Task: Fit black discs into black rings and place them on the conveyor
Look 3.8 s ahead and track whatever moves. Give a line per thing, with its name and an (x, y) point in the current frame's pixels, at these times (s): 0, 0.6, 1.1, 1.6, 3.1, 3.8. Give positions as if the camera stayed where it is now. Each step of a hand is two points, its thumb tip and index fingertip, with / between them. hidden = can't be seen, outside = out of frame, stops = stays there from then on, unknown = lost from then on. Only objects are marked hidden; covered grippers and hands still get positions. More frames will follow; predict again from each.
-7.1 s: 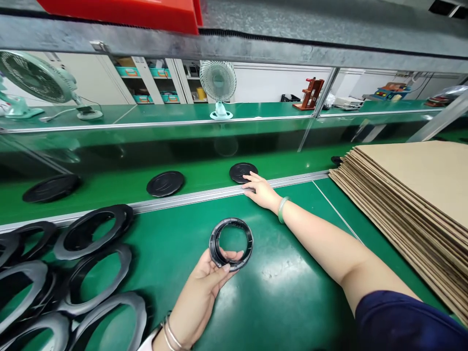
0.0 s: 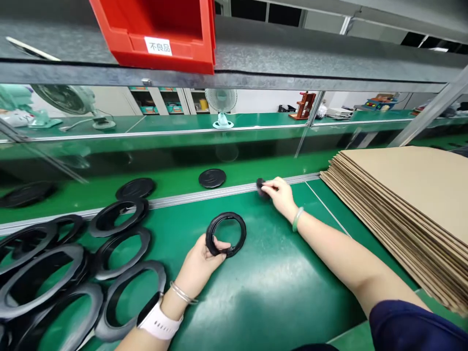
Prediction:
black plastic disc: (262, 187) (228, 228) (231, 229) (232, 229) (230, 233) (232, 237)
left hand: (228, 253)/(219, 244) (232, 250)/(220, 233) (234, 251)/(223, 238) (233, 252)/(222, 239) (232, 253)/(219, 235) (234, 256)/(221, 236)
right hand: (264, 186)/(263, 186) (229, 235)/(228, 232) (229, 236)/(231, 236) (231, 238)/(231, 237) (230, 224)/(239, 224) (227, 244)/(229, 223)

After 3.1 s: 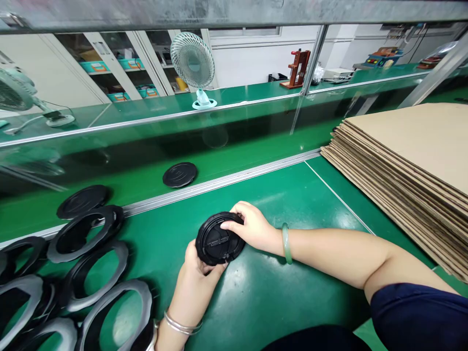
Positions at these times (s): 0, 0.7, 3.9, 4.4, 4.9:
black plastic ring: (221, 238) (224, 242) (219, 166) stops
black plastic disc: (221, 238) (224, 242) (218, 165) stops
right hand: (221, 225)/(232, 223) (218, 251)/(219, 224) (250, 193)/(251, 187) (248, 194)/(245, 189) (243, 202)/(240, 196)

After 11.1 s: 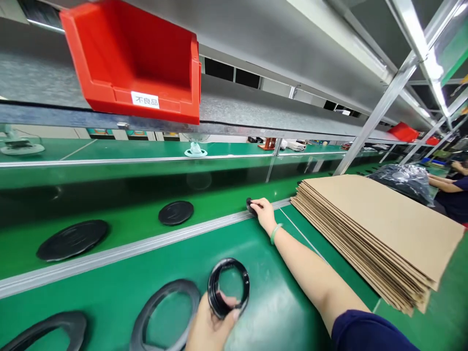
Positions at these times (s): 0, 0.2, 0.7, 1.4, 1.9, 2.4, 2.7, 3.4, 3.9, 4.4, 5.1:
black plastic ring: hidden (223, 277) (222, 279) (223, 280) (222, 282) (225, 281) (219, 280) (224, 282) (225, 283) (243, 238) (240, 236)
black plastic disc: (252, 207) (246, 238) (225, 277) (226, 279) (225, 281) (225, 280) (223, 279) (223, 282) (225, 283) (243, 237) (239, 235)
black plastic ring: (167, 318) (167, 318) (167, 318) (167, 318) (167, 318) (167, 318) (167, 318) (167, 318) (167, 318) (167, 318) (230, 296)
right hand: (253, 202)/(251, 203) (247, 237)/(244, 236) (233, 278)/(226, 276) (230, 282)/(225, 279) (232, 282)/(224, 278) (232, 283)/(224, 268) (232, 274)/(227, 258) (230, 265)/(238, 261) (228, 290)/(231, 266) (249, 230)/(244, 228) (252, 228)/(243, 226)

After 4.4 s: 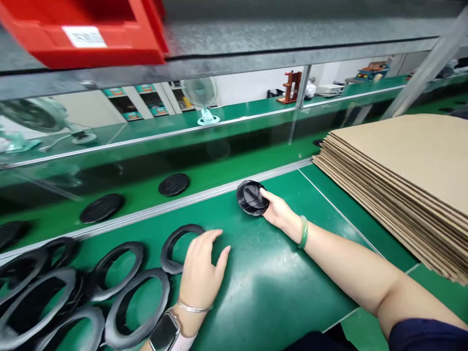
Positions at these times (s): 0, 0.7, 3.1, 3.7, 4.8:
black plastic ring: (253, 198) (250, 197) (205, 167) stops
black plastic disc: (253, 197) (250, 196) (205, 167) stops
black plastic ring: (183, 249) (237, 244) hidden (217, 233) (219, 233)
black plastic disc: (318, 142) (318, 142) (272, 157) (212, 217) (215, 223)
left hand: (228, 247)/(221, 234) (222, 241)/(226, 243) unknown
right hand: (258, 191)/(253, 189) (262, 189)/(252, 187) (267, 153)/(270, 153) (216, 221)/(217, 221) (219, 234)/(218, 232)

